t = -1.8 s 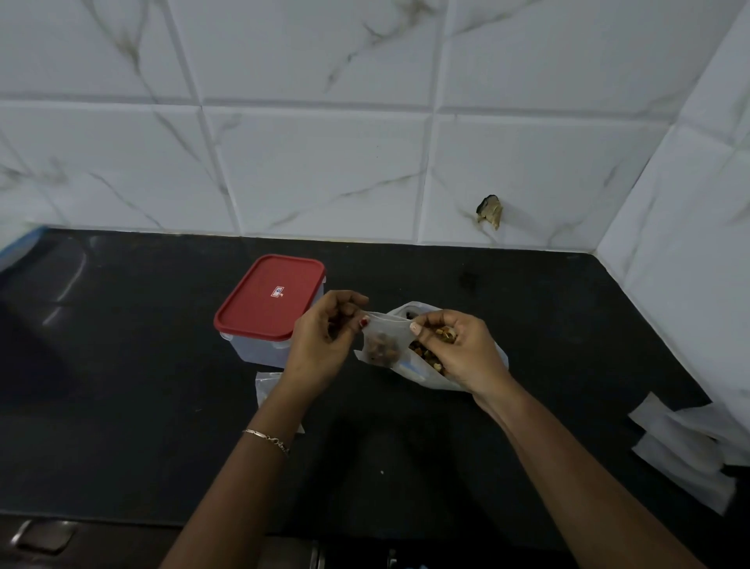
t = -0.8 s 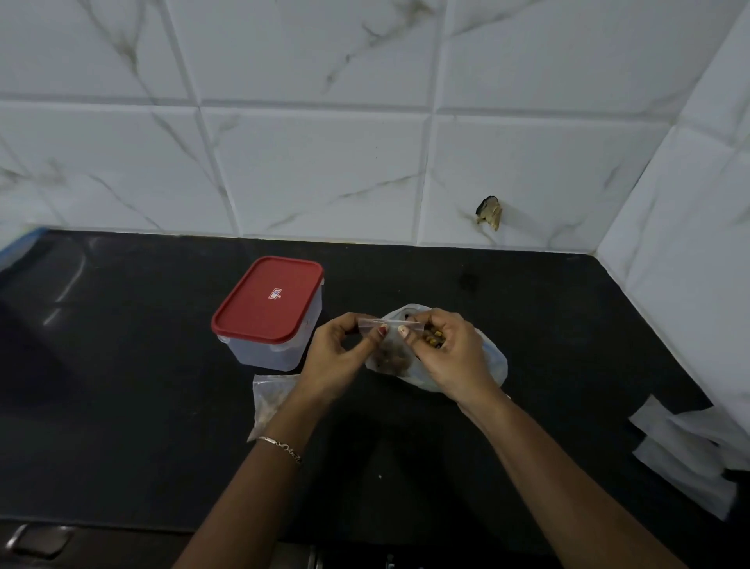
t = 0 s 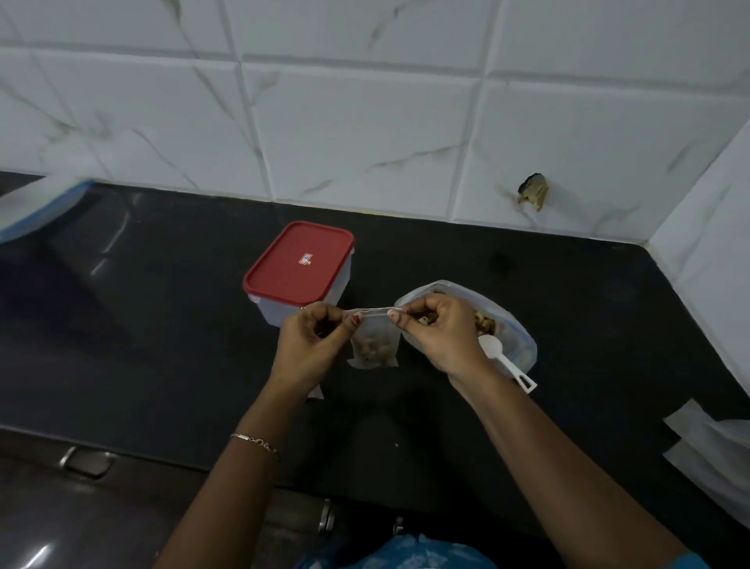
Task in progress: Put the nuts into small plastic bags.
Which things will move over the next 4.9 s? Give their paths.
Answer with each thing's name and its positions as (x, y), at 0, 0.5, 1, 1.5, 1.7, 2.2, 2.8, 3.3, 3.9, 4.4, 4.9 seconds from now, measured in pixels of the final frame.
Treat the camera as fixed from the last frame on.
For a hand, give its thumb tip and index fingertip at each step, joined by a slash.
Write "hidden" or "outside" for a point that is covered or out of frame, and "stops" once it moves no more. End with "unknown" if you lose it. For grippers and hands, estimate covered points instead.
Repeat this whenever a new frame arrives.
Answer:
small zip bag of nuts: (374, 339) (332, 365) (339, 357) (346, 350) stops
small clear zip bag: (707, 438) (707, 438) (707, 438) (707, 438) (727, 432) (730, 416) (628, 332) (510, 308) (446, 325) (449, 322) (452, 340)
left hand: (355, 318)/(355, 322) (306, 351)/(313, 351) (397, 310)/(396, 290) (601, 405)/(607, 370) (614, 421)/(620, 387) (608, 418)/(614, 387) (572, 322)/(572, 335) (483, 311)/(485, 317) (424, 307)/(423, 313) (440, 337)/(433, 342) (466, 377)/(440, 300)
right hand: (388, 312)/(396, 312) (344, 330)/(351, 329) (436, 327)/(440, 307) (670, 445)/(705, 428) (668, 441)/(692, 437) (694, 418)/(695, 432) (574, 364)/(573, 349) (491, 329)/(492, 318) (464, 323)/(474, 317) (458, 313)/(456, 320) (451, 356)/(444, 339)

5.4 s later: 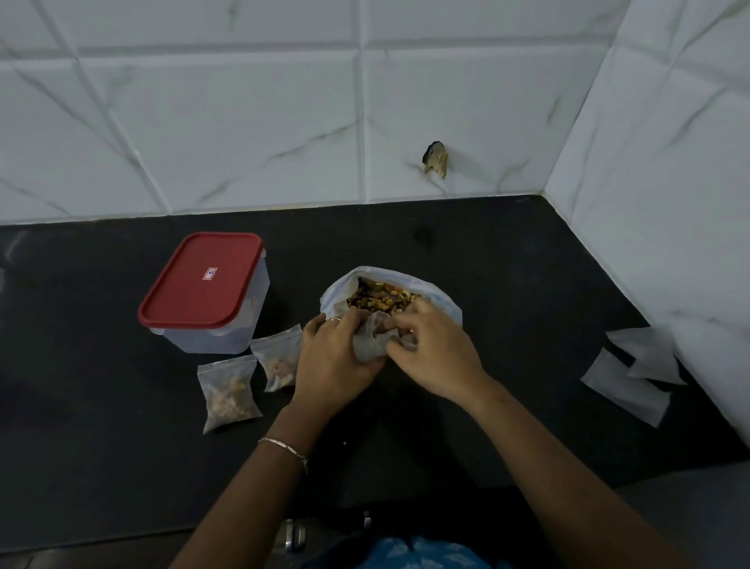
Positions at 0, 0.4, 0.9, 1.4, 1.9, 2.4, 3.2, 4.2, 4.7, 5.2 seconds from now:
small clear zip bag: (377, 337) (352, 335) (358, 314) (342, 325) (341, 336) (355, 328) (344, 344) (369, 292) (363, 294) (346, 349)
white plastic measuring spoon: hidden (428, 328) (390, 288) (377, 293) (382, 309) (387, 317) (382, 303) (379, 275) (374, 266) (415, 309)
left hand: (392, 348)/(373, 319) (369, 351)/(344, 314) (372, 321)/(354, 297) (351, 311)/(351, 308) (348, 321)/(352, 311) (369, 319)/(368, 303) (356, 334)/(348, 318) (393, 296)/(378, 279) (387, 297)/(366, 275) (367, 335)/(358, 328)
right hand: (383, 333)/(379, 323) (442, 346)/(455, 340) (407, 304)/(404, 298) (401, 297)/(390, 290) (405, 317)/(398, 310) (406, 325)/(395, 328) (412, 313)/(404, 315) (409, 272)/(397, 266) (415, 277)/(395, 261) (446, 334)/(427, 308)

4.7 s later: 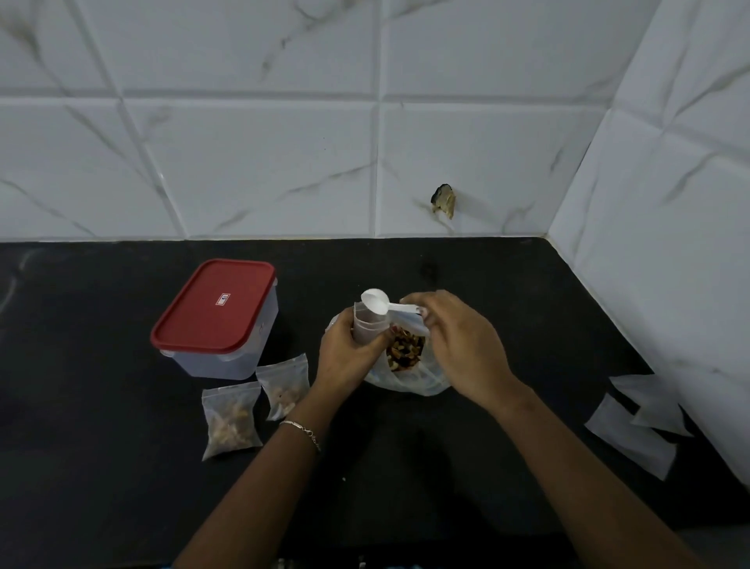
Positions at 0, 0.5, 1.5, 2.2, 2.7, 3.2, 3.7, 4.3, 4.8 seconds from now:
small clear zip bag: (370, 327) (350, 381) (363, 387) (364, 387) (368, 351) (373, 328) (367, 361) (351, 385) (356, 391)
white plastic measuring spoon: (388, 305) (422, 346) (404, 364) (408, 357) (409, 325) (382, 315) (410, 322) (377, 334) (395, 351)
left hand: (393, 331)/(374, 309) (372, 367)/(364, 360) (377, 372)/(383, 369) (380, 383)/(378, 362) (386, 352)/(381, 336) (396, 330)/(386, 316) (388, 352)/(380, 344) (366, 382)/(364, 376) (370, 392)/(364, 375)
right hand: (423, 314)/(404, 297) (450, 371)/(432, 344) (425, 372)/(413, 358) (430, 373)/(418, 366) (440, 343)/(424, 335) (406, 348)/(399, 319) (440, 326)/(426, 320) (399, 353)/(385, 332) (417, 358)/(404, 347)

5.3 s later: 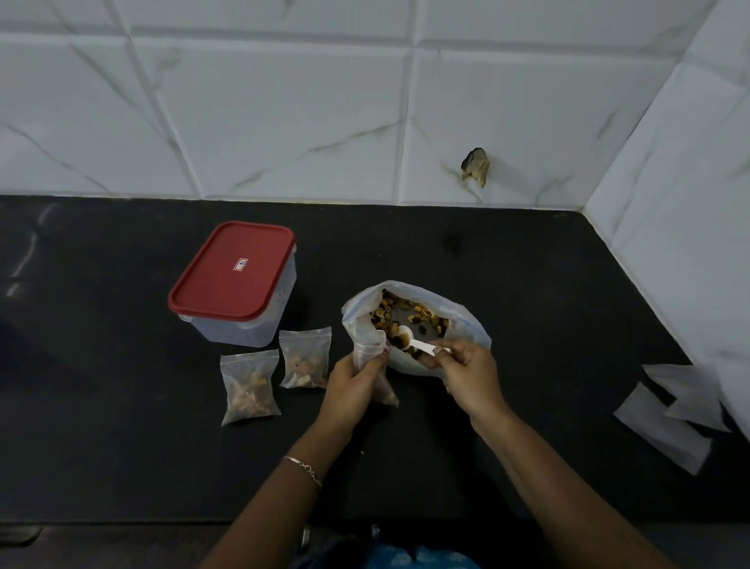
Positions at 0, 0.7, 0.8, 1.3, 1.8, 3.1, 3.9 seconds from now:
small clear zip bag: (373, 364) (375, 355) (379, 349) (402, 308) (398, 301) (359, 339) (364, 352)
white plastic measuring spoon: (415, 343) (425, 335) (429, 328) (430, 290) (422, 277) (450, 385) (450, 385)
left hand: (388, 348)/(388, 349) (397, 355)/(382, 330) (399, 349)/(384, 322) (421, 312)/(413, 295) (419, 305)/(406, 284) (388, 331)/(373, 314) (345, 336)/(349, 326)
right hand: (437, 348)/(425, 341) (450, 346)/(441, 340) (457, 340)/(448, 334) (469, 290)/(451, 286) (466, 287)/(447, 273) (371, 327)/(367, 320) (393, 320)/(391, 313)

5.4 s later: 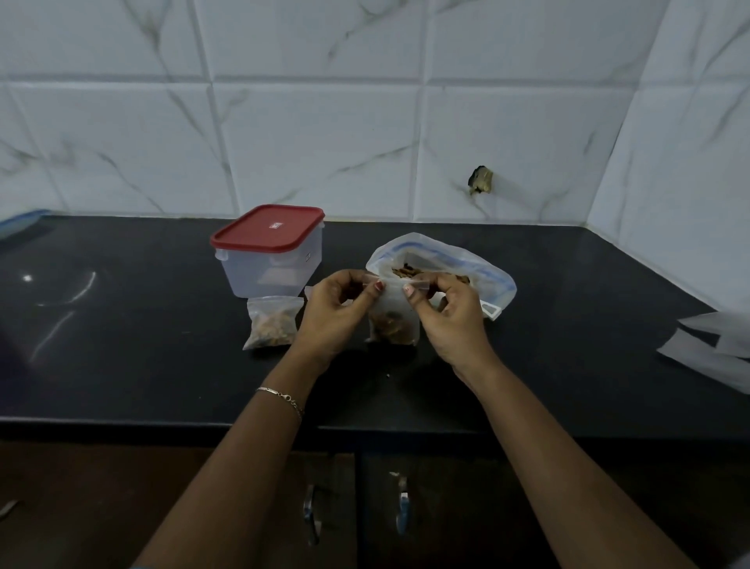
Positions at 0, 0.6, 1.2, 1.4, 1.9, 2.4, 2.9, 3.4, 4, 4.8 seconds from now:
small clear zip bag: (394, 311) (395, 314) (283, 331) (285, 335) (286, 329) stops
small clear zip bag: (705, 359) (705, 359) (705, 359) (705, 359) (705, 359) (705, 359) (681, 348) (560, 359) (459, 367) (421, 326)
left hand: (380, 284)/(381, 282) (385, 288)/(384, 286) (258, 293)/(266, 303) (265, 299)/(270, 305) (278, 276)/(263, 255) (520, 326)/(529, 320) (575, 363)/(578, 353) (537, 322)/(534, 301) (428, 352)/(429, 358) (392, 297)/(390, 306)
right hand: (405, 286)/(403, 280) (396, 286)/(397, 277) (309, 302)/(304, 303) (310, 303)/(313, 306) (379, 315)/(377, 307) (663, 353)/(692, 335) (695, 350)/(696, 356) (572, 320)/(569, 313) (449, 337)/(471, 319) (435, 310)/(433, 325)

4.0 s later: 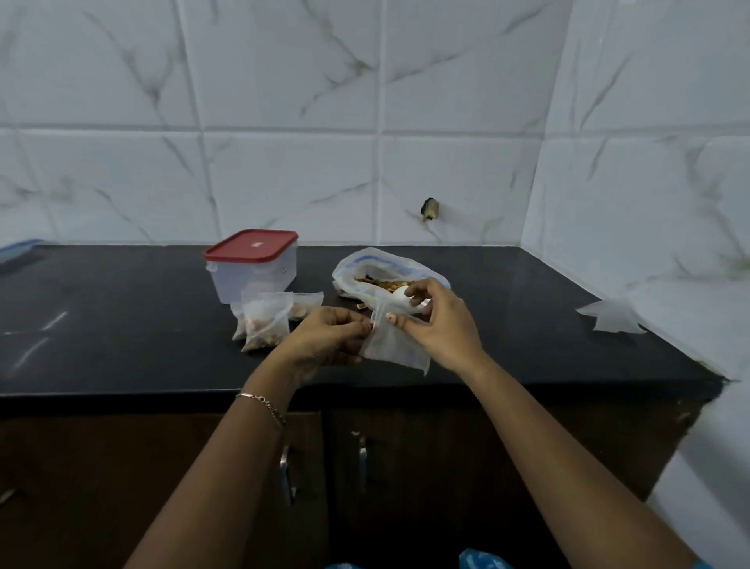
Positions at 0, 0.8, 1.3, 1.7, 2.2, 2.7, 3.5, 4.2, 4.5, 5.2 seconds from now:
small clear zip bag: (397, 336) (372, 311) (368, 316) (369, 322) (371, 324) (375, 328) (392, 319) (385, 290) (390, 262) (357, 246)
white plastic measuring spoon: (407, 297) (407, 297) (407, 297) (407, 297) (407, 297) (407, 297) (407, 297) (407, 297) (407, 297) (404, 281)
left hand: (374, 325)/(375, 330) (351, 292)/(349, 299) (363, 302)/(358, 307) (364, 307)/(363, 307) (366, 312)/(366, 312) (371, 317)/(372, 310) (388, 318)/(382, 312) (376, 280)/(371, 279) (378, 265)/(375, 265) (347, 230)/(347, 230)
right hand: (389, 313)/(405, 300) (382, 299)/(381, 311) (374, 301)/(370, 311) (370, 307)/(368, 315) (371, 311)/(371, 323) (376, 314)/(373, 324) (398, 316)/(394, 326) (402, 279)/(398, 290) (409, 253)/(405, 271) (423, 272)/(421, 270)

